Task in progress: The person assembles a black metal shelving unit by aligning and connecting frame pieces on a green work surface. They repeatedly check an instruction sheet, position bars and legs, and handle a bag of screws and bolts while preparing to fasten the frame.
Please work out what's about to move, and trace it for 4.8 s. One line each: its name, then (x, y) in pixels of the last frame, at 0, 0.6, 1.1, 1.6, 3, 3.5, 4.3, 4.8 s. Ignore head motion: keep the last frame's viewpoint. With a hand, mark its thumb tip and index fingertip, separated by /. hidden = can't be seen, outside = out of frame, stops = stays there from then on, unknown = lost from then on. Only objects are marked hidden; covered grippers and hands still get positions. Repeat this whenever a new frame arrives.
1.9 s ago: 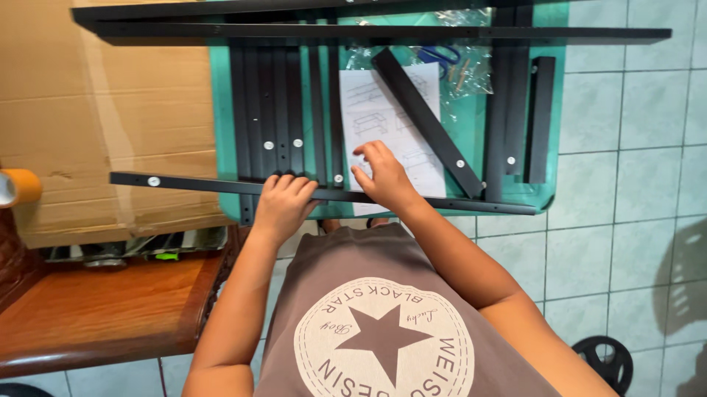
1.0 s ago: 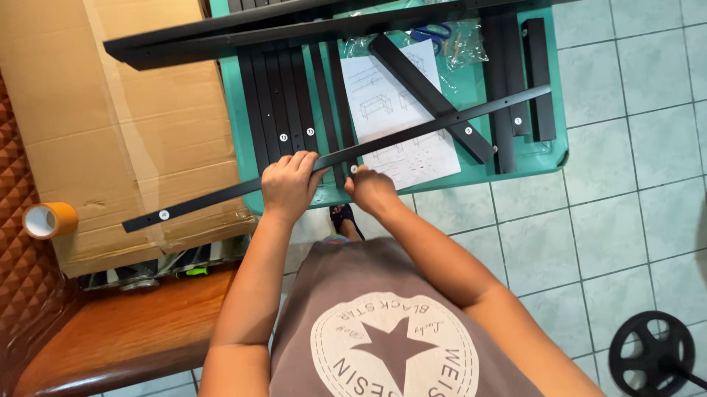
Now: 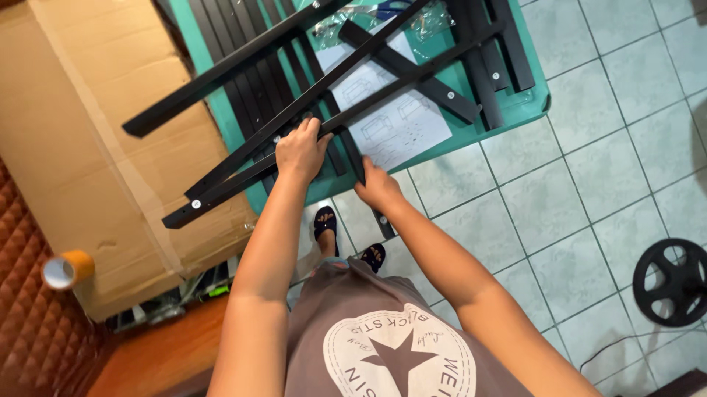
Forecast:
long black metal bar with white sticker: (340, 120) (335, 100) (339, 96) (351, 88) (319, 153) stops
black metal leg tube: (345, 135) (339, 133) (344, 133) (462, 138) outside (334, 3) (187, 87) (186, 88)
long black metal tube with holes: (315, 13) (315, 13) (315, 13) (315, 13) outside (112, 52) (115, 198) (135, 179)
left hand: (330, 137)/(314, 127) (323, 122)/(308, 113) (325, 117)/(310, 110) (329, 109)/(318, 99) (308, 16)/outside (166, 95)/(137, 65) (152, 215)/(138, 215) (176, 193)/(148, 191)
right hand: (359, 184)/(366, 157) (365, 197)/(374, 185) (381, 208)/(390, 196) (469, 233)/(479, 229) (468, 41)/(471, 35) (347, 44)/(348, 37) (198, 117)/(196, 109) (208, 121)/(207, 113)

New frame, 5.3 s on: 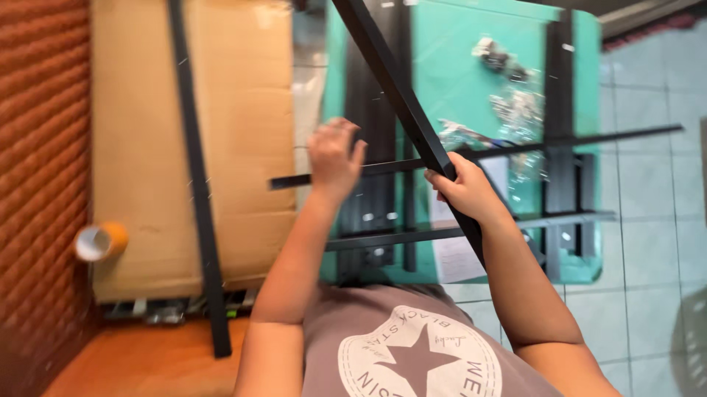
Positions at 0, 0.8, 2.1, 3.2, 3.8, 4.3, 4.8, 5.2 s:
long black metal bar with white sticker: (431, 234) (431, 234) (431, 234) (417, 280) (397, 265) (397, 283) (405, 252) (406, 251)
black metal leg tube: (421, 130) (600, 143) (590, 166) (570, 256) (555, 247) (551, 246) (555, 247) (558, 244)
long black metal rail: (481, 153) (476, 133) (461, 80) (441, 106) stops
left hand: (361, 146)/(354, 128) (446, 138)/(457, 124) (446, 94)/(459, 58) (490, 286)/(510, 274) (451, 284)/(473, 273) (457, 278)/(476, 264) (463, 259)/(486, 249) (468, 256)/(488, 243)
right hand: (428, 174)/(432, 169) (587, 177)/(588, 169) (577, 195)/(573, 197) (554, 285)/(571, 279) (549, 280)/(559, 271) (547, 276)/(552, 266) (544, 278)/(556, 269) (547, 276)/(560, 267)

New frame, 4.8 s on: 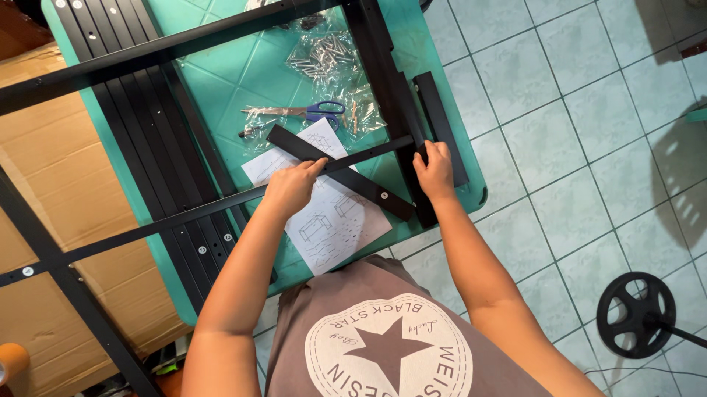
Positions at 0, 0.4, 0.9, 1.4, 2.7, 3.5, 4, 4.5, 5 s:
long black metal bar with white sticker: (215, 205) (218, 203) (219, 204) (216, 207) (214, 210) (225, 214) (224, 219) stops
black metal leg tube: (412, 119) (413, 115) (412, 115) (411, 113) (412, 118) (426, 121) stops
short black metal bar: (342, 173) (342, 173) (342, 173) (342, 173) (342, 173) (342, 173) (354, 188) (355, 205) (356, 224)
left hand: (307, 180)/(323, 159) (313, 174)/(325, 153) (314, 176)/(326, 153) (312, 177)/(325, 152) (311, 190)/(320, 156) (295, 202)/(290, 171) (290, 203)/(288, 183) stops
right hand: (416, 155)/(425, 140) (417, 152)/(427, 137) (417, 153)/(426, 137) (418, 156)/(426, 141) (415, 162)/(431, 140) (344, 168)/(349, 166) (373, 211)/(375, 187) (373, 224)/(372, 202) (369, 237)/(367, 214)

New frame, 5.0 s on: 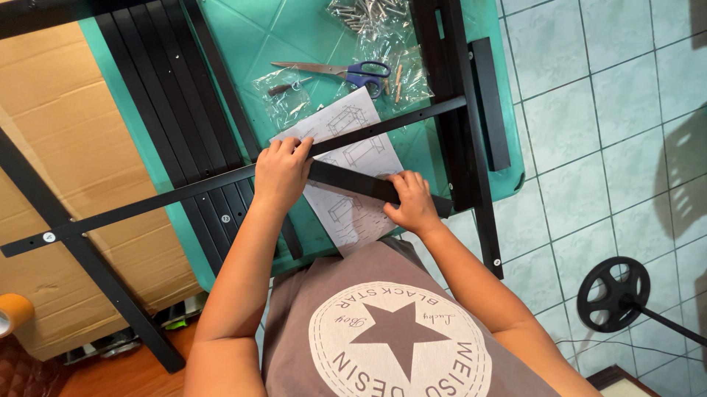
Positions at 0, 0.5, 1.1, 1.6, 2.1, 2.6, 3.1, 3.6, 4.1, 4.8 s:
long black metal bar with white sticker: (241, 173) (240, 173) (240, 177) (238, 170) (246, 160) stops
short black metal bar: (370, 186) (364, 189) (363, 187) (369, 168) (362, 166) (363, 165) (361, 162) (361, 175) (375, 173) (375, 173)
white instruction sheet: (344, 171) (344, 171) (344, 171) (344, 171) (341, 172) (349, 170) (346, 165) (352, 156) stops
left hand: (309, 162)/(310, 138) (309, 162)/(310, 139) (306, 166)/(306, 139) (308, 169)/(306, 138) (350, 216)/(336, 199) (348, 224)/(332, 189) (341, 221)/(333, 189) (338, 183)/(335, 163) (334, 92)/(332, 69) (331, 49)/(330, 28)
right hand: (387, 204)/(389, 179) (381, 204)/(381, 180) (385, 201)/(383, 177) (391, 181)/(385, 157) (389, 181)/(383, 158) (392, 181)/(385, 159) (390, 179)/(383, 157) (381, 188)/(380, 164) (409, 66)/(407, 58) (411, 39)/(404, 33)

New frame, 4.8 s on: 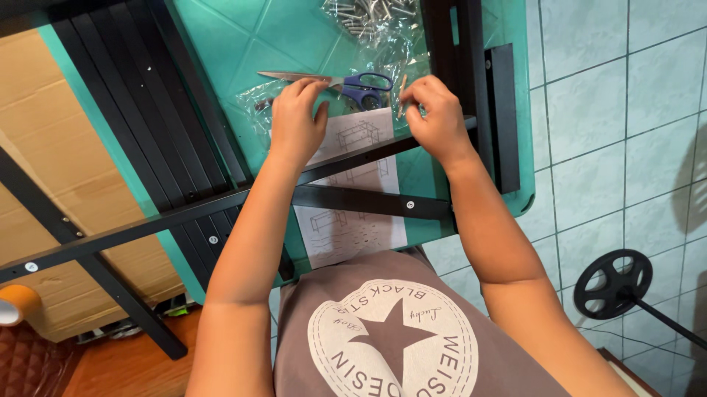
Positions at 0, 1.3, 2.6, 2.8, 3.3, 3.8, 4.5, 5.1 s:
clear bag of long bolts: (359, 19) (332, 68) (348, 157) (346, 157) (351, 174) (356, 173) (367, 174) (368, 175)
left hand: (324, 105)/(324, 85) (276, 76)/(283, 81) (327, 203)/(317, 172) (334, 201)/(329, 172) (346, 216)/(339, 188) (354, 235)/(347, 205) (371, 240)/(370, 210) (384, 254)/(371, 213)
right hand: (411, 104)/(404, 97) (376, 91)/(367, 74) (369, 192)/(371, 173) (371, 194)/(374, 177) (368, 220)/(369, 199) (368, 229)/(369, 216) (412, 238)/(403, 225) (404, 247)/(402, 240)

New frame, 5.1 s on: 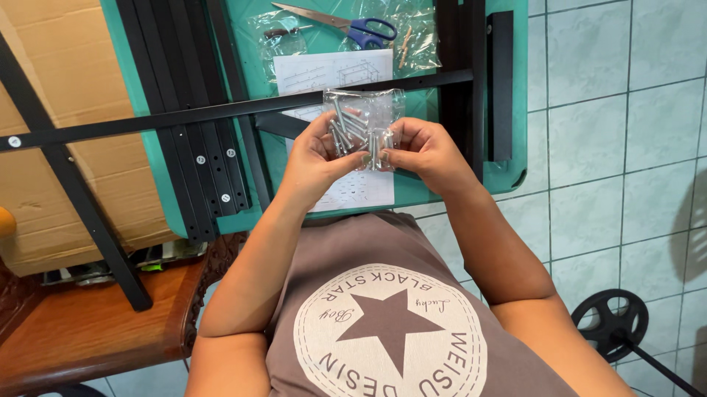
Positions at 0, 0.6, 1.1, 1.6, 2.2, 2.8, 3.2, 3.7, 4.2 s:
clear bag of long bolts: (362, 129) (366, 133) (372, 129) (373, 133) (381, 131) (380, 133) (376, 145) (379, 146) (382, 133)
left hand: (364, 157)/(356, 114) (362, 158)/(358, 119) (368, 159)/(368, 118) (369, 159)/(370, 124) (359, 154)/(361, 130) (357, 139)/(359, 135) (360, 142)/(360, 141) (364, 139)/(365, 135) (369, 118)/(374, 117)
right hand: (386, 153)/(385, 146) (387, 164)/(384, 149) (388, 155)/(384, 143) (382, 159)/(379, 142) (390, 154)/(389, 139) (384, 156)/(385, 142) (386, 148)/(384, 133) (389, 142)/(387, 133) (390, 131)/(388, 123)

